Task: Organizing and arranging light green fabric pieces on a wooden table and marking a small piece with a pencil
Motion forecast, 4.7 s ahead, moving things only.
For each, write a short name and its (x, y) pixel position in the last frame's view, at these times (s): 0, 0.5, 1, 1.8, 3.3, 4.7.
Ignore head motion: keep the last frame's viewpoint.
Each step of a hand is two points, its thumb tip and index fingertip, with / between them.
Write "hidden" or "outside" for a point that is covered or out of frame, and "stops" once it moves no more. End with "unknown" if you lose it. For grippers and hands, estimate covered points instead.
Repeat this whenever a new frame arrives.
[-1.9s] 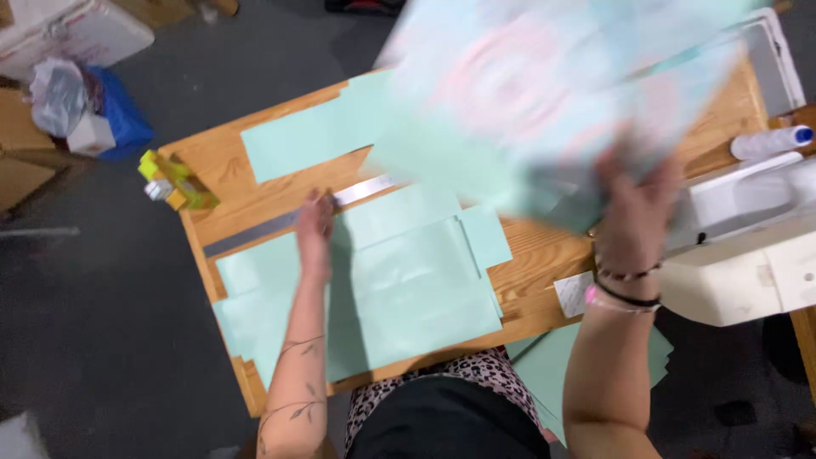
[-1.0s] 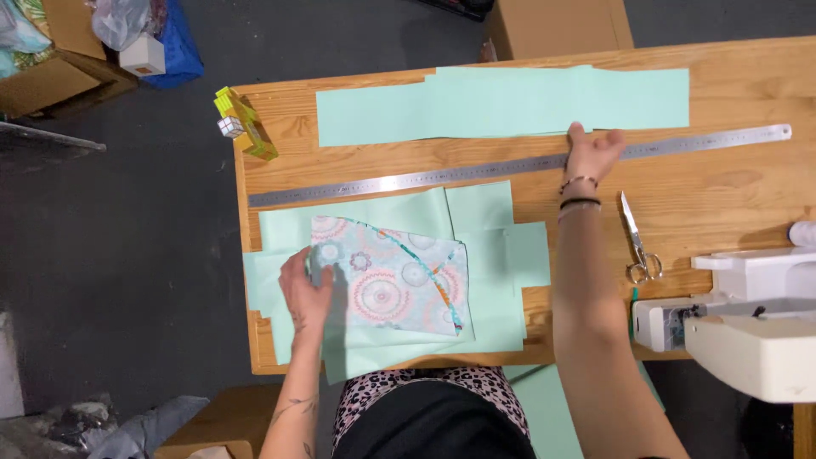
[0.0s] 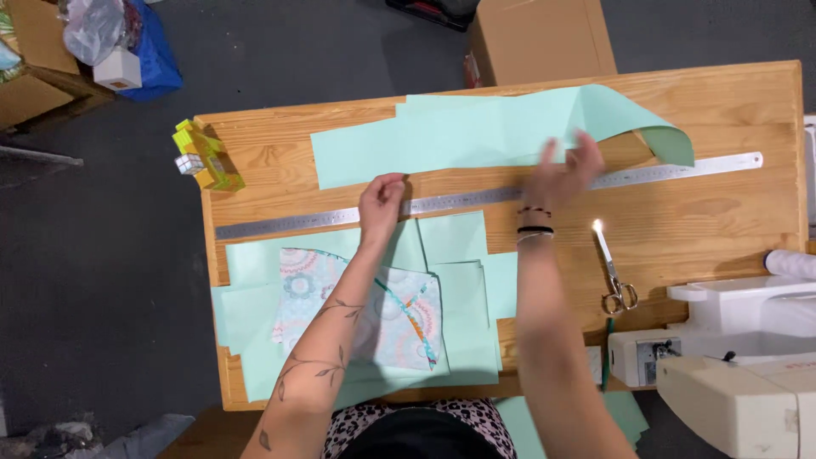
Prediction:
stack of long light green fabric strips: (491, 133) (479, 115) (443, 126) (471, 140) (313, 339) (341, 296)
left hand: (401, 186)/(401, 176) (402, 193)/(383, 166) (393, 199)/(379, 168) (410, 148)/(412, 143) (284, 330)/(299, 323) outside
right hand: (550, 143)/(580, 133) (540, 125)/(538, 133) (499, 117)/(528, 112) (534, 192)/(543, 149) (370, 365)/(381, 337) outside

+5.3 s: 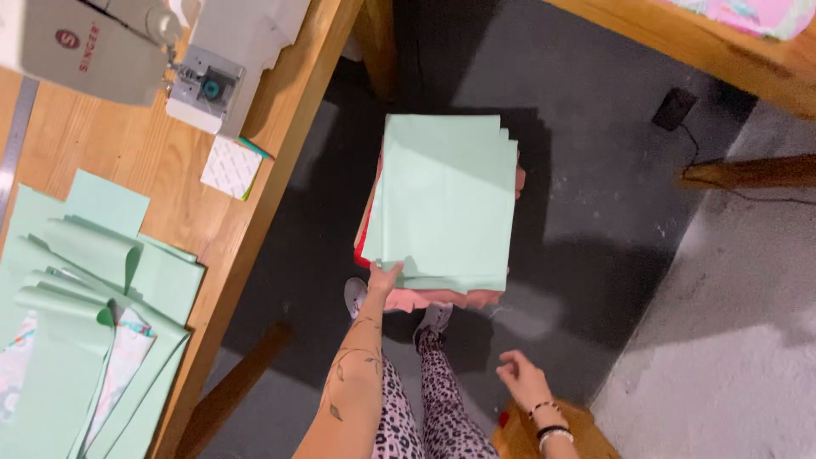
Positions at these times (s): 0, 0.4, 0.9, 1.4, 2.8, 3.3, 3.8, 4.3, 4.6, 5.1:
large light green fabric sheet: (444, 195) (445, 193) (543, 188) (505, 241) (80, 310) outside (145, 339) (156, 343) (171, 331) (144, 296)
left hand: (402, 262)/(377, 260) (406, 240)/(396, 245) (565, 204)/(548, 214) (374, 301)/(364, 268) (133, 394)/(110, 359) outside outside outside outside outside
right hand: (500, 370)/(501, 361) (491, 351)/(492, 337) (598, 215)/(595, 198) (611, 302)/(608, 298) (124, 390)/(119, 375) (233, 296)/(245, 288) (234, 228)/(251, 209) (154, 186)/(155, 161) (110, 136)/(107, 124) (73, 109)/(78, 98)

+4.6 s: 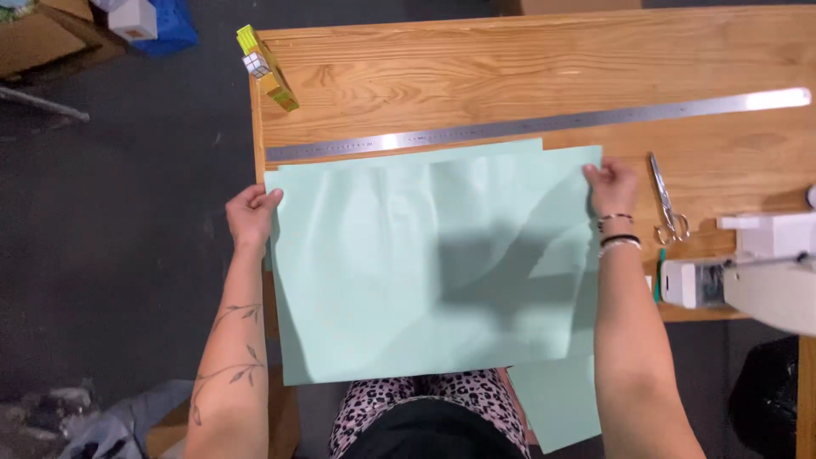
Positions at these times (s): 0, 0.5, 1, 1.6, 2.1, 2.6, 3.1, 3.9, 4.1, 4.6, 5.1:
large light green fabric sheet: (436, 265) (463, 238) (442, 243) (436, 240) (452, 227) stops
green pencil: (659, 274) (659, 274) (659, 274) (659, 274) (685, 287) (720, 305) (771, 331) (687, 425) outside outside outside
small white printed paper square: (648, 286) (648, 286) (648, 286) (648, 286) (648, 286) (646, 285) (645, 285) (553, 347) (479, 413) outside outside
left hand: (280, 192)/(273, 187) (281, 165)/(273, 171) (267, 179)/(267, 172) (265, 178)/(270, 163) (339, 171)/(324, 159) (547, 297)/(556, 290) (628, 292)/(631, 261) (544, 328)/(593, 292) (455, 396)/(516, 319) outside outside
right hand: (584, 167)/(593, 162) (596, 136)/(607, 137) (591, 137)/(599, 138) (593, 140)/(602, 140) (663, 205)/(681, 181) (648, 238)/(646, 238) outside (662, 437)/(635, 427) outside outside outside

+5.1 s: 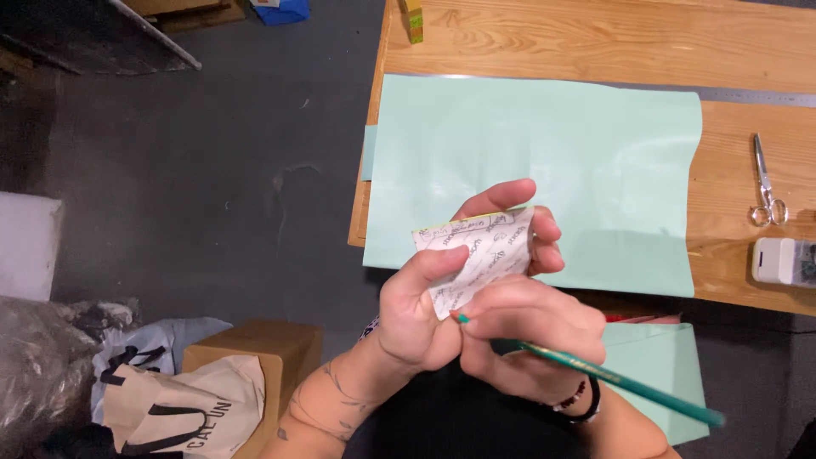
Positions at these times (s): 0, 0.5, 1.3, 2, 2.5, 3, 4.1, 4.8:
green pencil: (589, 370) (589, 383) (596, 396) (520, 355) (568, 384) (561, 368) (591, 387) (677, 417)
small white printed paper square: (478, 258) (474, 250) (443, 270) (432, 274) (432, 273) (437, 273) (465, 282) (564, 312)
left hand: (461, 252)/(525, 194) (456, 248)/(523, 184) (422, 257)/(490, 209) (412, 258)/(479, 218) (412, 256)/(478, 213) (417, 254)/(483, 216) (446, 265)/(513, 230) (562, 285)/(624, 273)
right hand: (466, 331)/(476, 327) (466, 304)/(480, 320) (544, 356)/(563, 351) (503, 340)/(488, 319) (546, 366)/(525, 358) (542, 350)/(539, 340) (555, 367)/(551, 359) (612, 421)/(571, 396)

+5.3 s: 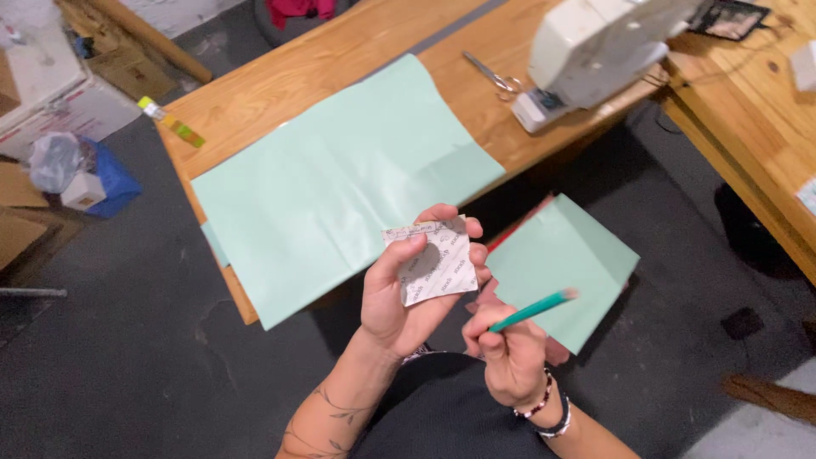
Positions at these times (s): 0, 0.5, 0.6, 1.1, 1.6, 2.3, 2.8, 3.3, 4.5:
green pencil: (529, 312) outside outside outside outside outside outside outside outside
small white printed paper square: (433, 260) (564, 374) (585, 387) (644, 427) (643, 447) outside stops
left hand: (426, 240)/(450, 214) (540, 331)/(589, 327) (561, 342)/(611, 341) (612, 373)/(672, 382) (605, 393)/(675, 400) (635, 437)/(695, 418) (630, 441)/(689, 410) (635, 439)/(688, 411) (626, 423)/(685, 418)
right hand: (487, 339)/(469, 333) outside outside outside outside outside outside outside outside

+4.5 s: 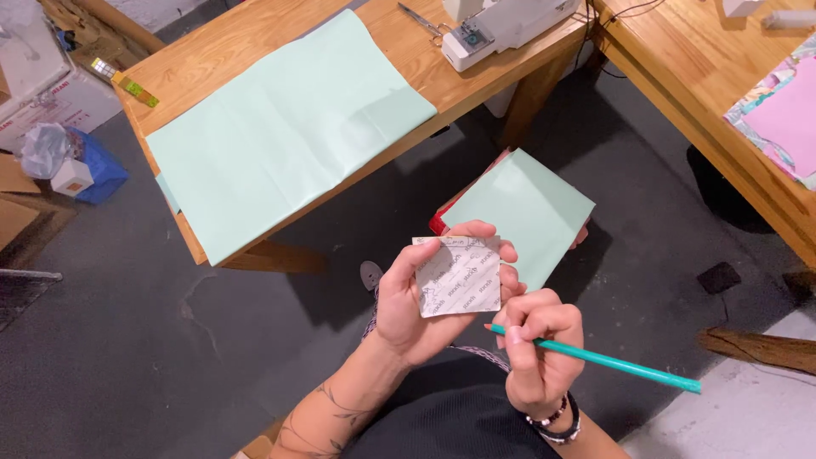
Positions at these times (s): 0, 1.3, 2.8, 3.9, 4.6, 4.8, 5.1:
green pencil: (593, 357) (547, 363) (530, 297) (548, 280) (530, 298) (548, 286) (646, 377)
small white printed paper square: (458, 275) (442, 280) (452, 277) (453, 277) (458, 280) stops
left hand: (437, 242)/(487, 234) (419, 246)/(469, 237) (432, 242)/(483, 234) (431, 246)/(482, 233) (437, 246)/(490, 238) stops
right hand: (515, 328)/(526, 335) (492, 339)/(504, 342) (516, 276)/(518, 268) (535, 271)/(533, 262) (537, 269)/(532, 266) (543, 272)/(540, 265) (579, 336)/(602, 342)

